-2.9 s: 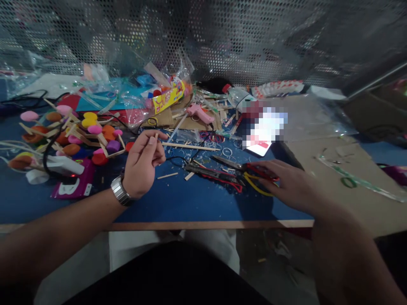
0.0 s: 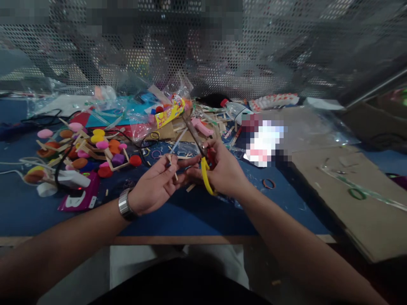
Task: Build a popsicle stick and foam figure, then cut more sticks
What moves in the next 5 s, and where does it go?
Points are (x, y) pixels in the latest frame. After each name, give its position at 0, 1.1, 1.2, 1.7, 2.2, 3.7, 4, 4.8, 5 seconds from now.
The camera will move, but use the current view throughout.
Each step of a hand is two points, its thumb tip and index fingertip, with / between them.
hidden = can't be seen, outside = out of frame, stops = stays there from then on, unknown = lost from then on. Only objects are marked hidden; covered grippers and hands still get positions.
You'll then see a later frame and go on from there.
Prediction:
scissors with yellow and red handles: (203, 158) (204, 162) (204, 163) (206, 174) (205, 177) (205, 173) (205, 173) (202, 178) (203, 177)
short thin wooden stick: (173, 168) (174, 166) (173, 166) (173, 160) (181, 168) (170, 155) (172, 156) (170, 161) (173, 163)
left hand: (186, 165)/(176, 166) (182, 162)/(177, 162) (181, 160)/(175, 162) (183, 163)/(183, 166) (186, 169)/(190, 173) (176, 158)/(177, 166) (179, 158)/(179, 167) (173, 164)/(178, 176) (168, 162)/(175, 172)

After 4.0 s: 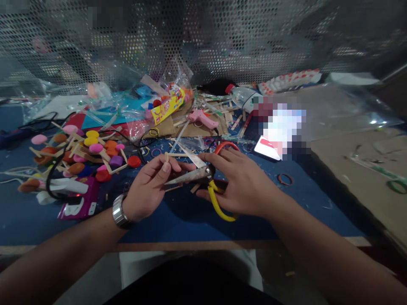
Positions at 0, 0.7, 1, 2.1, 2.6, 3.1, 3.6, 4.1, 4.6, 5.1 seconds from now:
scissors with yellow and red handles: (209, 173) (206, 178) (206, 177) (209, 181) (209, 180) (209, 180) (208, 181) (209, 181) (212, 178) (209, 181)
short thin wooden stick: (167, 159) (166, 165) (170, 167) (184, 173) hidden hidden hidden hidden hidden hidden
left hand: (175, 162)/(177, 171) (169, 168)/(177, 182) (163, 167)/(172, 178) (190, 176)/(183, 191) (190, 174)/(185, 188) (189, 176)/(190, 187) (190, 178)/(194, 186) (192, 178)/(191, 192) (190, 176)/(184, 191) (189, 180)/(190, 190)
right hand: (195, 191)/(195, 158) (198, 195)/(194, 164) (197, 196)/(194, 164) (193, 202)/(194, 179) (194, 198)/(194, 178) (194, 199)/(199, 183) (194, 199)/(203, 187) (198, 195)/(202, 185) (200, 195)/(199, 175) (198, 196)/(202, 183)

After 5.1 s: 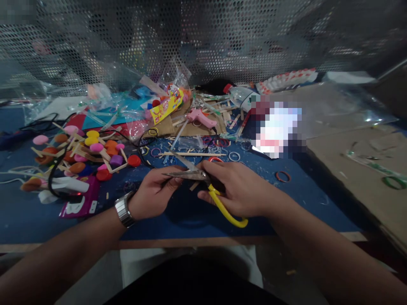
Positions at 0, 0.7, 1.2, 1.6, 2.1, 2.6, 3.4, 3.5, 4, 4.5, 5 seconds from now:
scissors with yellow and red handles: (207, 178) (208, 180) (207, 179) (207, 181) (209, 181) (215, 163) (227, 182) (233, 180) (263, 189) stops
short thin wooden stick: hidden hidden hidden hidden (185, 176) (182, 169) (161, 167) (172, 172) (172, 184) stops
left hand: (187, 176)/(188, 187) (188, 178)/(182, 193) (189, 178)/(190, 190) (188, 180)/(190, 190) (187, 178)/(196, 187) (180, 174)/(192, 162) (171, 173)/(171, 165) (173, 183)/(169, 185) (176, 190)/(173, 188) (172, 189)/(174, 188) (170, 193)/(172, 187)
right hand: (197, 193)/(200, 181) (197, 194)/(206, 187) (196, 194)/(206, 189) (196, 192)/(201, 183) (197, 185)/(200, 181) (195, 172)/(202, 162) (234, 193)/(222, 178) (238, 192)/(227, 176) (253, 196)/(254, 184) (254, 197)/(258, 184) (256, 198)/(258, 183)

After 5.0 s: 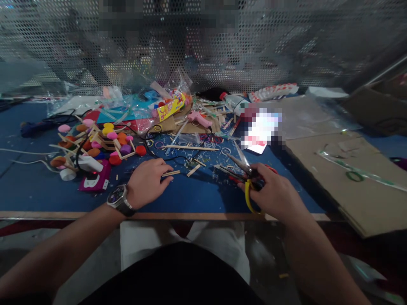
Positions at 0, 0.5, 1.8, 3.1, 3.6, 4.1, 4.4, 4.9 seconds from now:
scissors with yellow and red handles: (249, 175) (258, 173) (253, 174) (244, 173) (277, 173) (292, 172) (264, 166) (243, 141)
left hand: (170, 176)/(172, 172) (183, 169)/(182, 165) (177, 177)/(173, 177) (181, 177)/(177, 175) (189, 167)/(187, 162) (179, 150)/(180, 147) (162, 134)/(163, 131) (168, 148)/(169, 137)
right hand: (241, 182)/(244, 171) (250, 180)/(253, 171) (245, 178)/(247, 168) (236, 179)/(240, 167) (261, 175)/(269, 167) (274, 173)/(283, 165) (253, 170)/(258, 161) (226, 139)/(226, 138)

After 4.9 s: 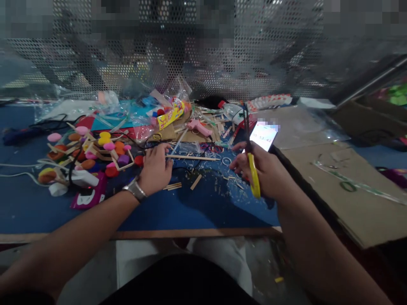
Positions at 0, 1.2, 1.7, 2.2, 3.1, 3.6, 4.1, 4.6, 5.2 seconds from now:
scissors with yellow and red handles: (250, 155) (265, 178) (251, 191) (270, 190) (255, 199) (251, 195) (249, 195) stops
long thin wooden stick: (193, 158) (209, 165) (215, 177) (240, 182) (244, 189) (241, 188) (239, 187) (239, 187) (238, 190)
left hand: (169, 159)/(171, 148) (188, 163)/(190, 161) (196, 176)/(192, 176) (183, 187)/(186, 185) (171, 174)/(175, 172) (171, 176)/(175, 174) (171, 175)/(173, 178) (171, 174)/(176, 175) (191, 192)/(196, 191)
right hand: (233, 153)/(231, 150) (249, 176)/(251, 177) (232, 192)/(239, 191) (249, 187)/(256, 192) (239, 195)/(243, 193) (235, 193)/(240, 192) (234, 193)/(239, 192) (233, 193)/(238, 192) (234, 196)/(237, 195)

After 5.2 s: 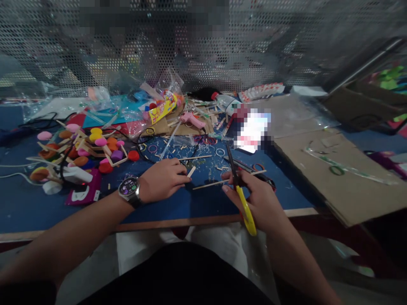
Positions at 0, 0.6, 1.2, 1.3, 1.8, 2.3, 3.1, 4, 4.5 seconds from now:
scissors with yellow and red handles: (237, 185) (227, 193) (216, 188) (215, 188) (211, 188) (212, 191) (214, 192) (206, 190) (205, 189)
long thin wooden stick: (230, 180) (224, 185) (218, 188) (217, 188) (211, 194) (211, 196) (212, 196) (205, 195) (204, 195)
short flat popsicle stick piece: (191, 172) (192, 179) (194, 186) (194, 186) (193, 189) (191, 183) (184, 174) (193, 191) (193, 191)
left hand: (184, 184)/(189, 183) (184, 184)/(187, 187) (184, 186)/(185, 187) (185, 185)/(184, 187) (185, 187)/(183, 189) (180, 179)/(179, 181) (177, 173)/(177, 175) (183, 189)/(181, 193) (180, 188)/(185, 192)
right hand: (224, 185)/(228, 184) (218, 194)/(221, 193) (211, 191)/(214, 189) (210, 190)/(214, 189) (208, 191)/(209, 189) (216, 198)/(208, 191) (218, 199)/(209, 193) (207, 195)/(203, 191) (205, 193)/(203, 190)

